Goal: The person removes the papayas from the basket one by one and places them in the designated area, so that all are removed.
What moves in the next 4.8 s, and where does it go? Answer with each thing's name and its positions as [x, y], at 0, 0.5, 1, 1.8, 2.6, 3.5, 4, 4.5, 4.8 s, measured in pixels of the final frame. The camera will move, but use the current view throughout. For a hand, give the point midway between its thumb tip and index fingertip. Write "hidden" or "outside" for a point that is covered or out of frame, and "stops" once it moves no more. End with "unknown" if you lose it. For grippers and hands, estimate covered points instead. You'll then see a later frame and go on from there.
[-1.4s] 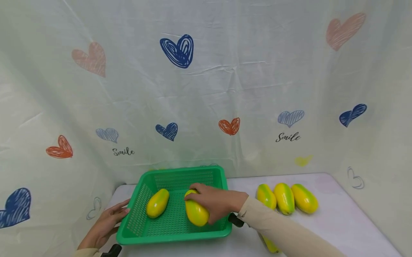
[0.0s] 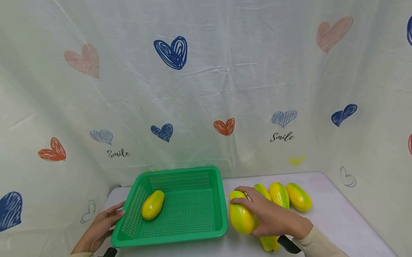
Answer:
yellow-green papaya: [242, 213] [254, 221] [269, 226] [293, 229] [294, 234] [290, 232] stops
right hand: [240, 221] [252, 229] [265, 233] [290, 235] [291, 241] [288, 239] stops

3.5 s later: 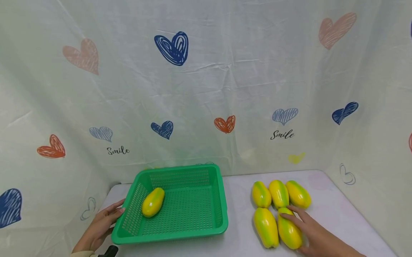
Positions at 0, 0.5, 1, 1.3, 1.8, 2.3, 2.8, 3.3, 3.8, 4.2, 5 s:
right hand: [288, 236] [286, 235] [286, 235] [286, 235] [287, 234] [287, 233] [283, 230] [279, 231] [276, 232] [273, 235] [268, 240]

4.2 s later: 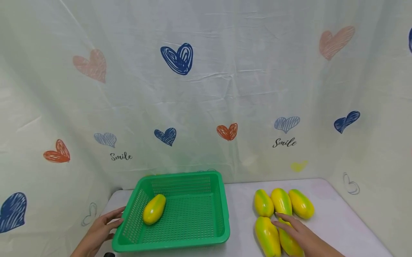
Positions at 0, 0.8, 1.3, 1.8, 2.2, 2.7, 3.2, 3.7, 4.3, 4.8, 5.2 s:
right hand: [275, 245] [271, 249] [269, 251] [258, 249] [243, 238] [227, 231] [214, 225] [199, 222] [182, 215] [173, 213] [168, 211]

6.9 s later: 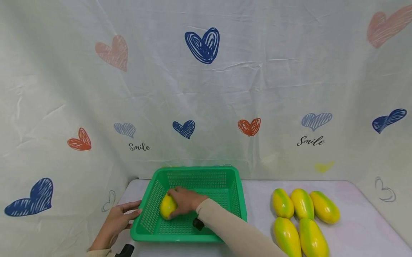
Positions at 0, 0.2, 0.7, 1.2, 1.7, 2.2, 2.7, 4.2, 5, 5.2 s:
yellow-green papaya: [169, 206] [169, 209] [169, 215] [172, 218] [178, 212] [191, 206] [204, 207] [242, 213] [268, 218] [274, 221]
right hand: [165, 210] [164, 213] [164, 219] [165, 222] [171, 215] [184, 209] [196, 211] [234, 216] [260, 222] [265, 225]

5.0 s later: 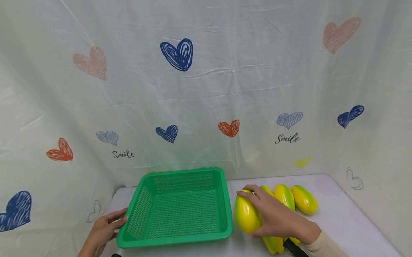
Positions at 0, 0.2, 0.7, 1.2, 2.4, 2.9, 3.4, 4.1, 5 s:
yellow-green papaya: [248, 213] [253, 215] [267, 220] [284, 223] [316, 227] [322, 229] [323, 232] [321, 234] [316, 229]
right hand: [241, 217] [246, 219] [261, 225] [277, 228] [310, 232] [316, 234] [318, 238] [317, 240] [315, 240]

